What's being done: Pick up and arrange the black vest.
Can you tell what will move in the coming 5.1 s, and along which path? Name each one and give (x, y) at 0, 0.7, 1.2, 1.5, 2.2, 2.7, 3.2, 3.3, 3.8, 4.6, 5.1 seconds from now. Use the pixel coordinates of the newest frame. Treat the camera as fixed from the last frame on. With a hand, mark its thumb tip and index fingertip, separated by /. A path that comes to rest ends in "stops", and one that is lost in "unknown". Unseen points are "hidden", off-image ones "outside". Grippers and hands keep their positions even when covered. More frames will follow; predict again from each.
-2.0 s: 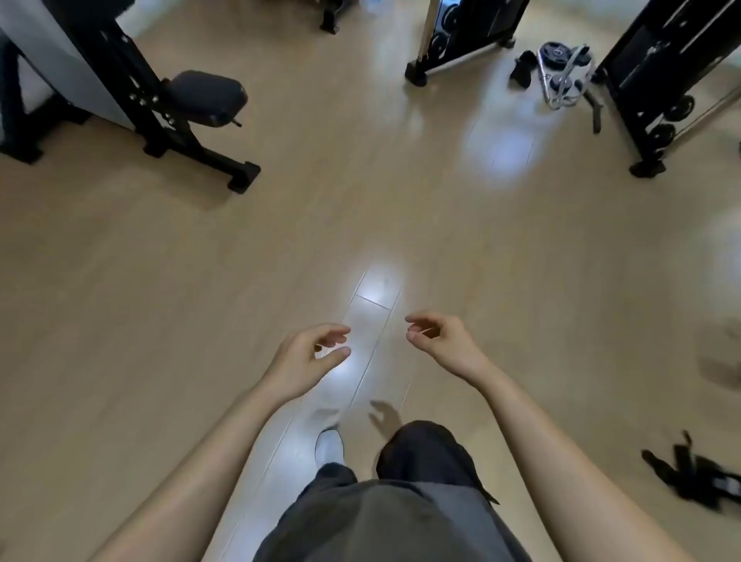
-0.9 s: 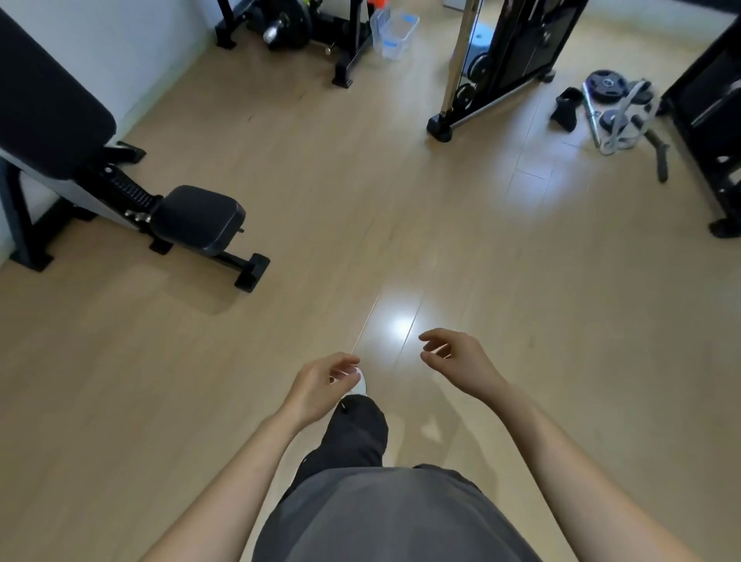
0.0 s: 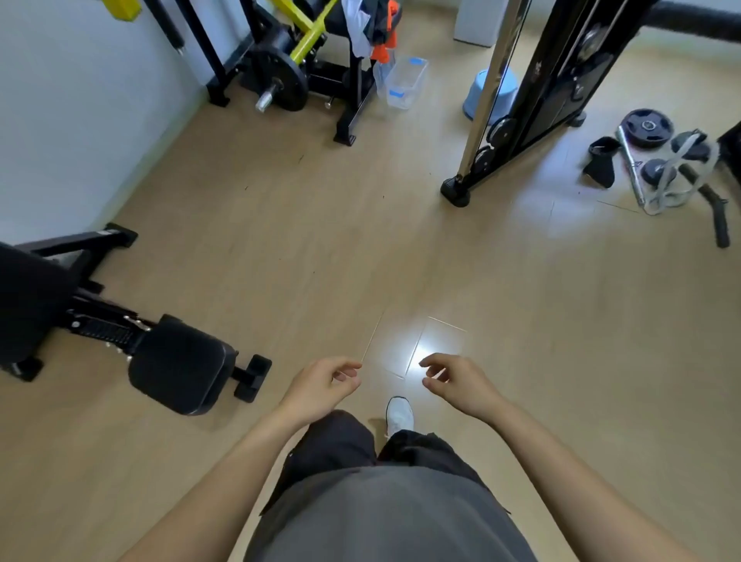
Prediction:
black vest with grey pattern: (377, 20) (377, 20) (377, 20) (377, 20) (377, 20) (377, 20) (377, 20) (377, 20) (371, 21) outside (403, 29)
left hand: (357, 378)/(361, 367) (349, 170)/(354, 168) (359, 68)/(361, 70) (367, 23)/(370, 22) outside outside outside outside (377, 4)/(375, 5) outside (425, 0)/(418, 10)
right hand: (425, 380)/(421, 368) (392, 174)/(388, 171) (397, 77)/(394, 78) (401, 29)/(398, 32) outside outside outside outside outside outside outside

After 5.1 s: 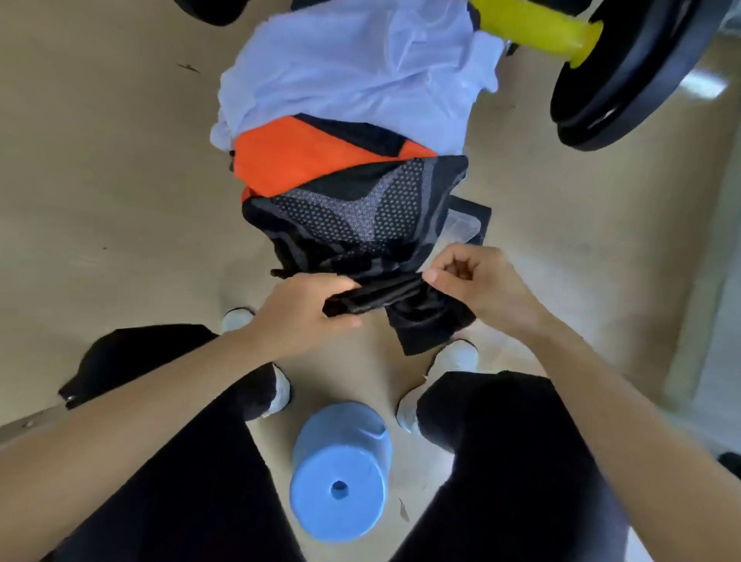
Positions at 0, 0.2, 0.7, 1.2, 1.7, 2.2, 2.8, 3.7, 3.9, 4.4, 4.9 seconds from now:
black vest with grey pattern: (365, 249) (377, 264) (401, 299) (409, 313) (455, 260) (411, 258) (449, 253) (440, 277) (449, 273) (428, 283) (482, 270)
left hand: (362, 319)/(363, 292) (357, 316)/(338, 316) (392, 306)/(395, 305) (459, 308)/(467, 301) (430, 259)/(431, 253) (432, 252)/(437, 246) (400, 256)/(409, 241) (433, 256)/(442, 236) (450, 251)/(457, 237) (462, 255)/(468, 258) (442, 300)/(459, 281)
right hand: (426, 274)/(434, 283) (442, 269)/(451, 277) (444, 302)/(460, 305) (456, 332)/(468, 305) (521, 239)/(525, 245) (468, 239)/(467, 240) (569, 221)/(569, 227) (487, 229)/(490, 247) (499, 235)/(498, 246) (470, 270)/(464, 268) (582, 260)/(572, 277)

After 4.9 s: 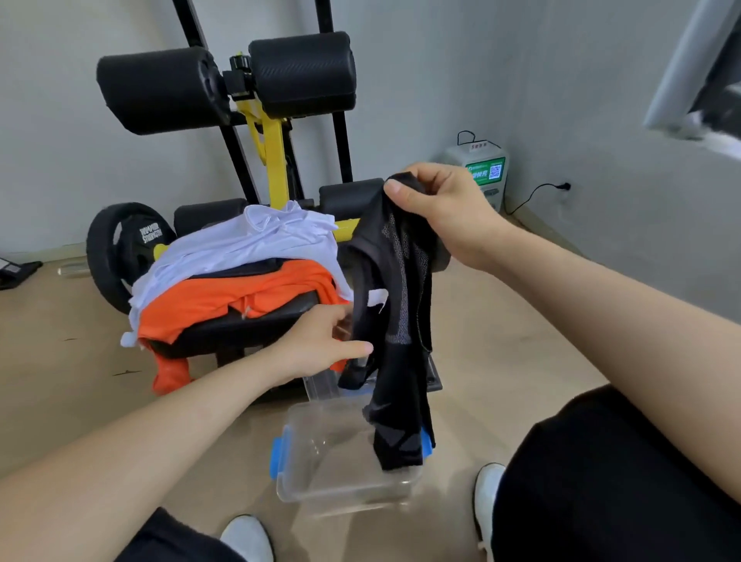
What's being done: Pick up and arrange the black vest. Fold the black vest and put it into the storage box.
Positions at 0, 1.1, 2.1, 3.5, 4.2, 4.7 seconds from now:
black vest with grey pattern: (396, 319) (352, 322) (218, 289) (243, 293) (251, 304) (259, 297)
left hand: (368, 349)/(375, 326) (247, 285)/(248, 294) (42, 149)/(44, 164) (139, 211)/(135, 214) (302, 281)/(302, 258) (305, 291)/(303, 272)
right hand: (387, 189)/(392, 202) (435, 195)/(440, 194) (289, 108)/(297, 121) (304, 180)/(299, 181) (333, 266)/(344, 260) (356, 278)/(363, 272)

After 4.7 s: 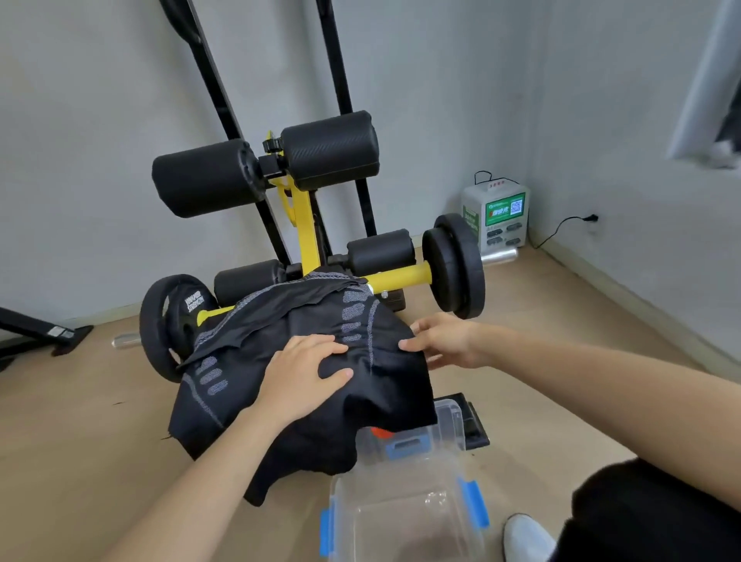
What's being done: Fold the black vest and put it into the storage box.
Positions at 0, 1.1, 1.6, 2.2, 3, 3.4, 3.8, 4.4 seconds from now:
black vest with grey pattern: (307, 377) (294, 362) (296, 373) (292, 391) (303, 370) (301, 354) (303, 339) (271, 345)
left hand: (350, 367)/(346, 346) (389, 341)/(380, 341) (383, 364)/(379, 349) (364, 332)/(367, 329) (322, 396)/(321, 402) (292, 328)/(293, 333) (289, 302)/(287, 306) (271, 345)/(262, 333)
right hand: (399, 349)/(405, 343) (398, 324)/(379, 312) (407, 328)/(413, 328) (362, 347)/(358, 336) (398, 303)/(405, 315) (387, 294)/(395, 307) (374, 279)/(378, 285) (285, 348)/(281, 325)

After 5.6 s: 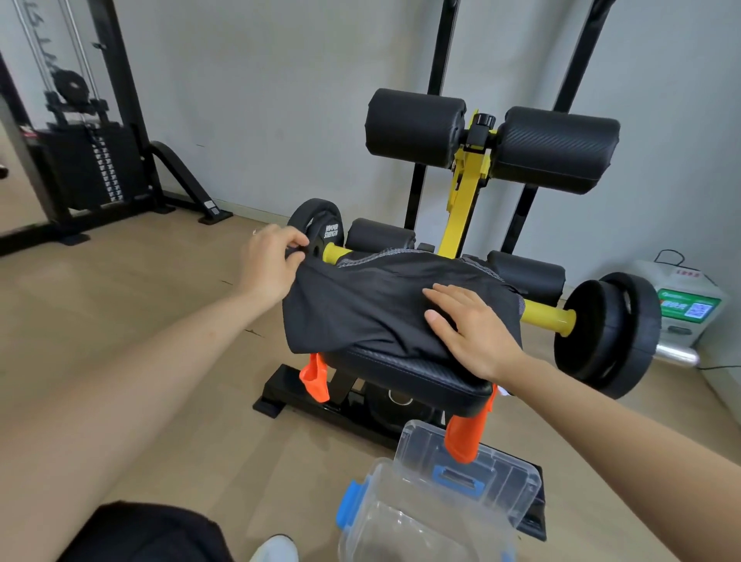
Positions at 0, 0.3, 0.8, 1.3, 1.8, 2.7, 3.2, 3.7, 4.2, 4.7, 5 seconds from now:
black vest with grey pattern: (388, 304) (392, 310) (407, 305) (418, 306) (418, 296) (440, 326) (431, 289) (440, 300) (427, 301) stops
left hand: (298, 255)/(305, 246) (325, 306)/(323, 304) (333, 349)/(326, 342) (324, 341)/(320, 338) (313, 292)/(314, 292) (332, 288)/(333, 291) (359, 225)/(359, 225) (430, 281)/(428, 270) (410, 307)/(405, 281) (423, 322)/(425, 293) (441, 340)/(447, 313)
right hand: (430, 312)/(426, 288) (436, 315)/(433, 295) (442, 310)/(442, 296) (448, 368)/(454, 337) (469, 356)/(468, 341) (553, 324)/(540, 328) (516, 249)/(510, 250) (500, 298)/(498, 282) (466, 333)/(489, 295) (499, 312)/(509, 290) (526, 337)/(523, 350)

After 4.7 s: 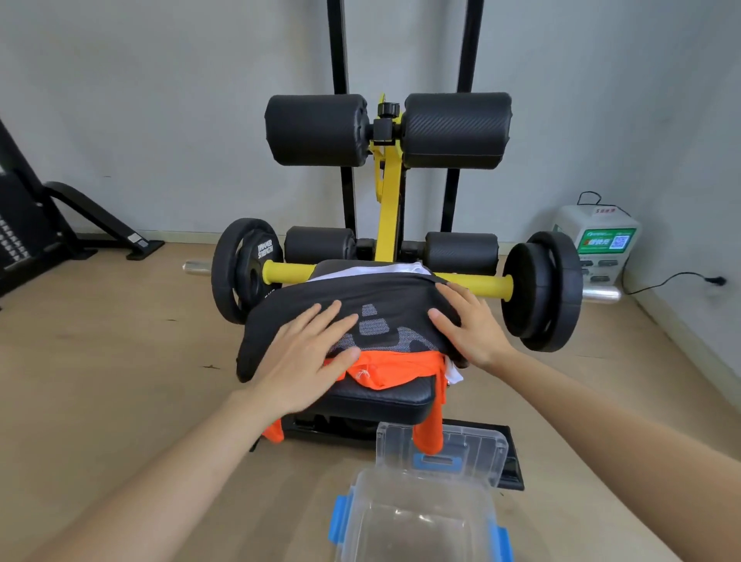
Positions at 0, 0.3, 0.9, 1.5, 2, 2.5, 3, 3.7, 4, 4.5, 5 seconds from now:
black vest with grey pattern: (359, 319) (361, 317) (360, 319) (369, 320) (349, 320) (345, 315) (344, 318) (331, 305) (310, 321) (327, 305) (345, 319)
left hand: (356, 348)/(356, 312) (377, 362)/(382, 327) (434, 355)/(432, 326) (487, 339)/(473, 311) (435, 291)/(434, 299) (347, 328)/(336, 307) (348, 294)/(342, 282) (314, 289)/(321, 272) (260, 312)/(267, 300) (283, 299)/(282, 279) (291, 307)/(292, 291)
right hand: (431, 312)/(439, 285) (464, 323)/(465, 334) (454, 363)/(464, 350) (496, 321)/(494, 311) (474, 312)/(471, 293) (399, 353)/(394, 327) (383, 332)/(375, 296) (371, 319)/(369, 283) (361, 309)/(368, 288) (388, 278)/(375, 258) (396, 333)/(398, 301)

